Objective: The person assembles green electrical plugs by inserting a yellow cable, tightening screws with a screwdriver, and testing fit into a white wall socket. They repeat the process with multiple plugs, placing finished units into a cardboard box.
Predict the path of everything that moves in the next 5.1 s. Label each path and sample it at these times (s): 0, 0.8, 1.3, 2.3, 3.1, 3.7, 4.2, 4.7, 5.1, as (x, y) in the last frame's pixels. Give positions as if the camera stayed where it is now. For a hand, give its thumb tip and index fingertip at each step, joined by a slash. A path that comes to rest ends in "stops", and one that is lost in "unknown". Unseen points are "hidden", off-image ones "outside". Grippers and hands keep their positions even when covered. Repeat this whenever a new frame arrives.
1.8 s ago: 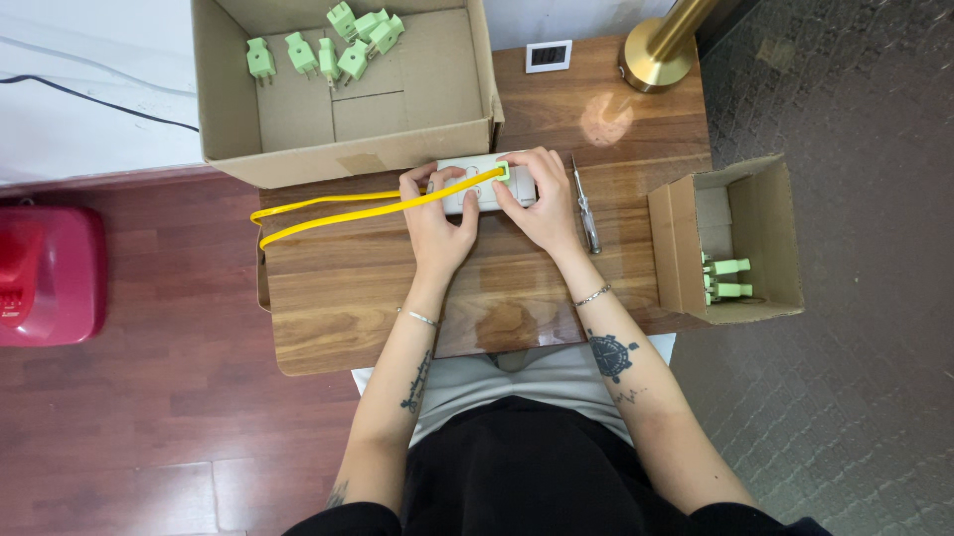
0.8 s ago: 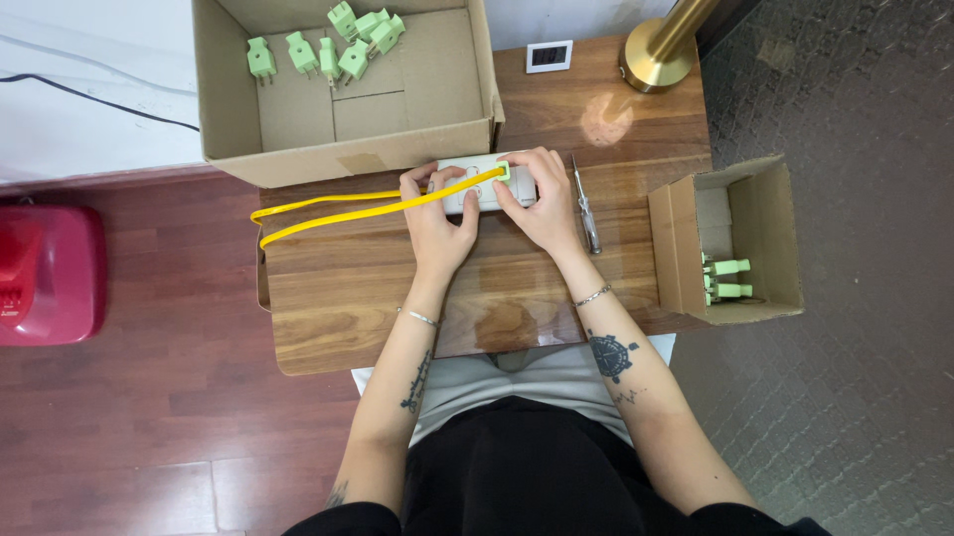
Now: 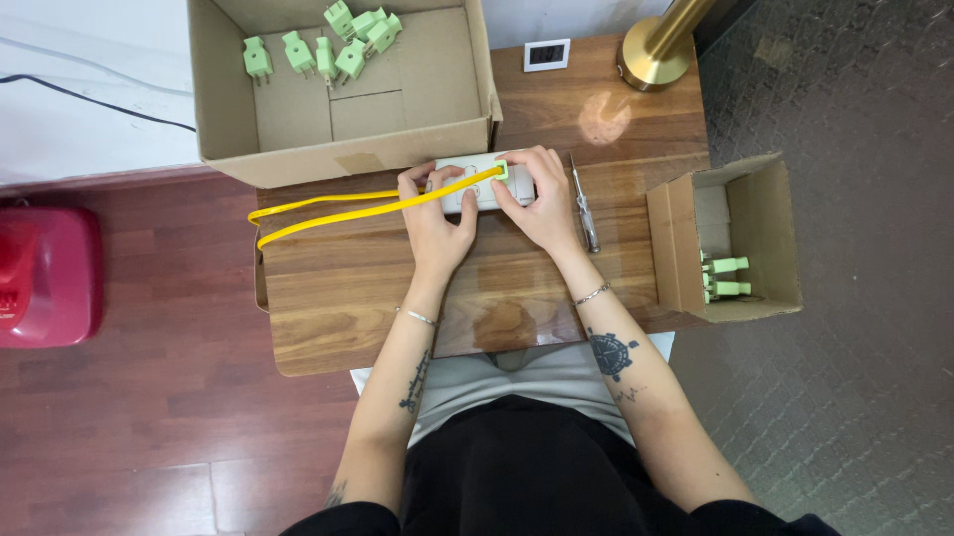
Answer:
left hand: (471, 193)/(460, 173) (475, 191)/(461, 172) (493, 201)/(470, 168) stops

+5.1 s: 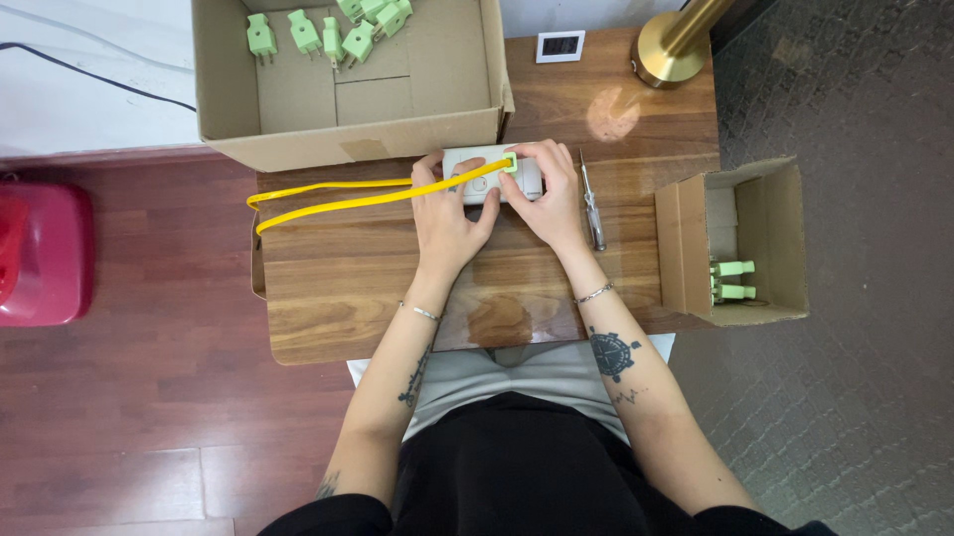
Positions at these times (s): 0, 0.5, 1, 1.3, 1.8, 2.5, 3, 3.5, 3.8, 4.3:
left hand: (497, 191)/(482, 160) (498, 193)/(483, 161) (500, 196)/(484, 163) (501, 198)/(487, 163) (488, 185)/(476, 152) (476, 177)/(459, 150) (480, 180)/(459, 150) stops

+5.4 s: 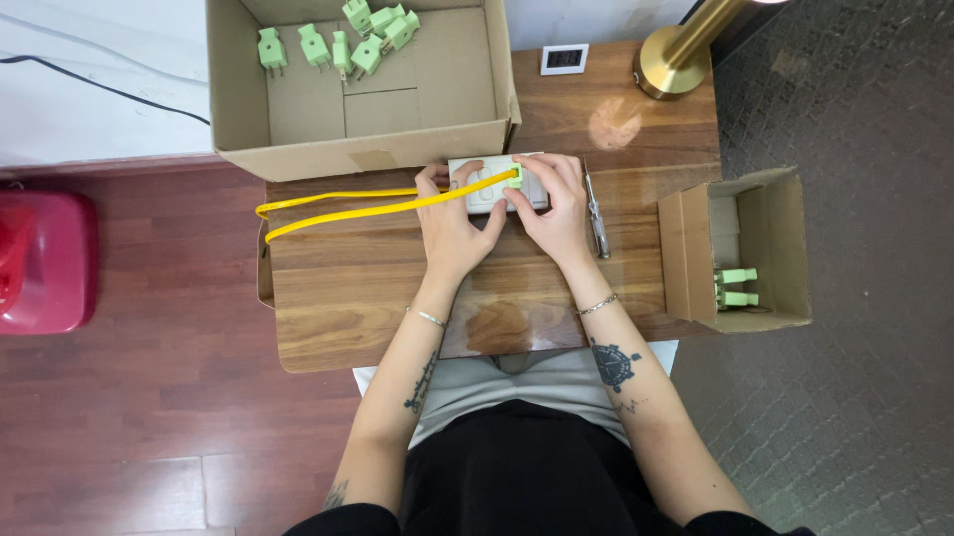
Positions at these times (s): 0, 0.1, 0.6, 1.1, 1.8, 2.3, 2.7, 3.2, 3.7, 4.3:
green two-pin plug: (514, 176) (515, 176) (515, 174) (515, 177) (515, 178) (515, 178) (515, 176) (517, 177) (535, 213) (532, 257)
green plug cover: hidden hidden hidden hidden hidden hidden hidden hidden (538, 214) (534, 257)
yellow cable: (388, 210) (389, 210) (389, 209) (389, 211) (389, 211) (392, 211) (392, 209) (394, 212) (396, 237) (382, 256)
left hand: (506, 205)/(480, 164) (508, 207)/(481, 164) (511, 211)/(484, 162) (512, 212)/(483, 163) (514, 214)/(483, 164) (514, 212)/(483, 163) (514, 213)/(485, 163) (516, 213)/(486, 163) (515, 234)/(502, 224) (521, 268)/(525, 245)
right hand: (504, 187)/(515, 160) (505, 187)/(516, 158) (503, 189)/(509, 156) (501, 187)/(506, 160) (501, 190)/(508, 166) (501, 192)/(508, 167) (502, 193)/(508, 165) (504, 192)/(511, 161) (522, 226)/(529, 195) (525, 270)/(535, 248)

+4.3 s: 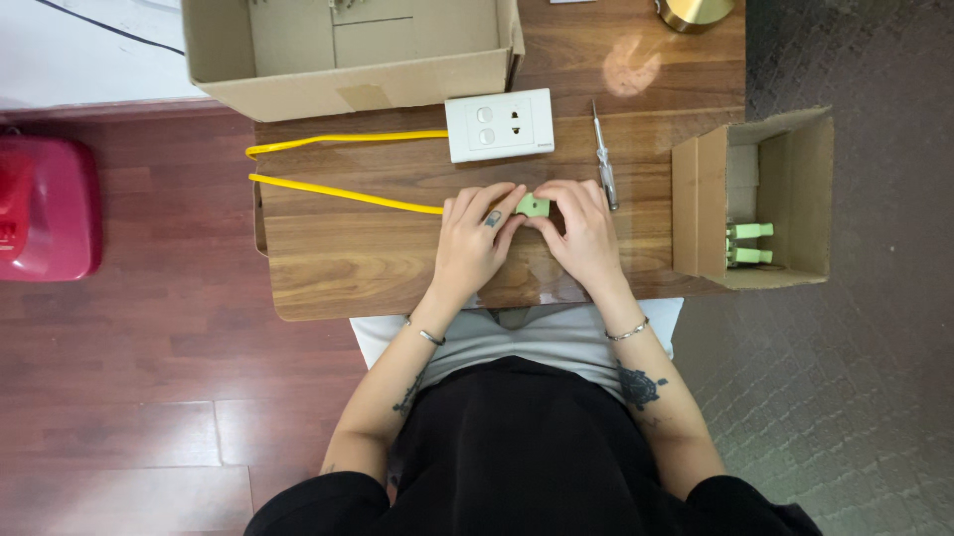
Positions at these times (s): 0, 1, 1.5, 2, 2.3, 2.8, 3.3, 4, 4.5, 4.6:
clear-handled screwdriver: (602, 159) (603, 159) (607, 160) (600, 179) (570, 177) (561, 174) (537, 181) (550, 184) (545, 188) (543, 184)
right hand: (525, 220)/(536, 197) (590, 178)/(614, 177) (605, 176)/(623, 177) (585, 175)/(603, 175) (551, 177)/(574, 171) (535, 176)/(559, 177) (517, 183)/(532, 178) (547, 187)/(534, 175) (543, 188)/(528, 184) (545, 185)/(522, 175)

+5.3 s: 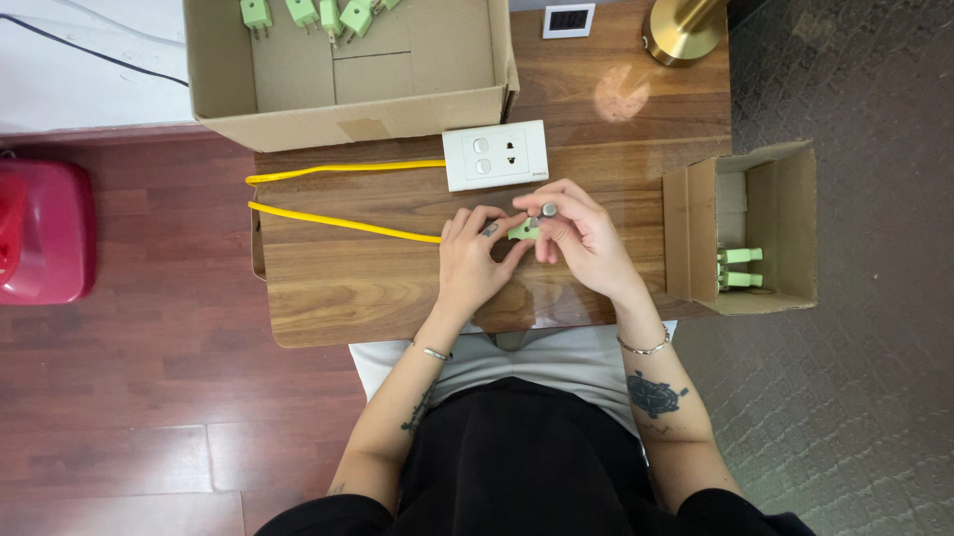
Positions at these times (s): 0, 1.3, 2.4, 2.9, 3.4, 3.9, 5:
right hand: (542, 217)/(520, 204) (519, 237)/(534, 217) (519, 239)/(529, 220) (539, 220)/(520, 194) (518, 237)/(533, 217) (542, 220)/(514, 199) (519, 235)/(518, 210)

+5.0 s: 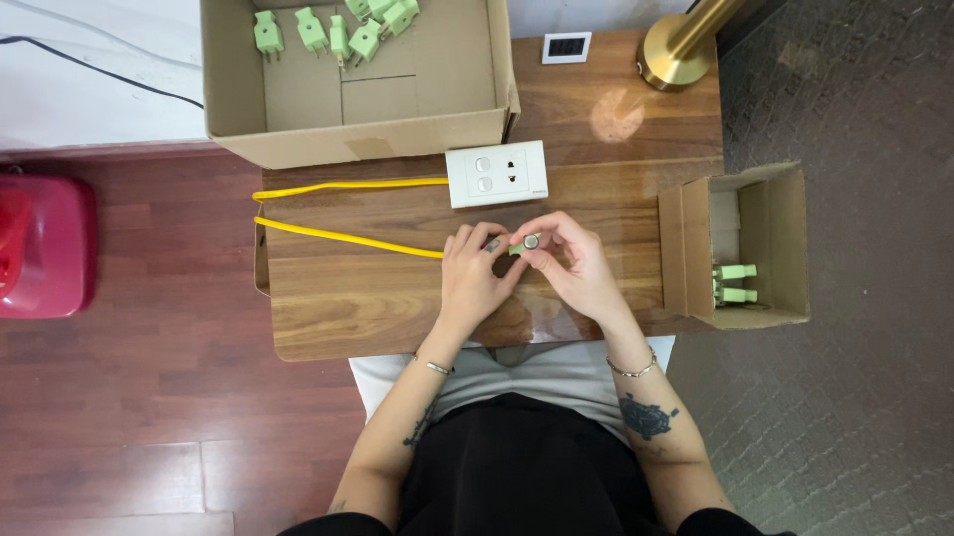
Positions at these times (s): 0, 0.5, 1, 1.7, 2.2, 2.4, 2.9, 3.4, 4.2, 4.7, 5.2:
green plug cover: (517, 249) (528, 245) (529, 244) (530, 244) (529, 244) (530, 242) (528, 259) (528, 254) (527, 254) (546, 224) (539, 231)
clear-handled screwdriver: (531, 241) (580, 235) (603, 209) (602, 193) stops
left hand: (523, 259)/(519, 243) (528, 259)/(525, 236) (528, 259)/(525, 236) (526, 260)/(525, 235) (524, 262)/(526, 235) (526, 258)/(526, 233) (523, 274)/(524, 250) (514, 268)/(515, 241) (502, 261)/(505, 257) stops
right hand: (520, 250)/(519, 227) (576, 234)/(585, 222) (605, 223)/(620, 228) (605, 225)/(604, 215) (562, 236)/(554, 229) (568, 231)/(559, 226) (547, 252)/(545, 241) (532, 262)/(534, 243) (531, 264)/(532, 242) (552, 235)/(554, 212) (556, 236)/(541, 225)

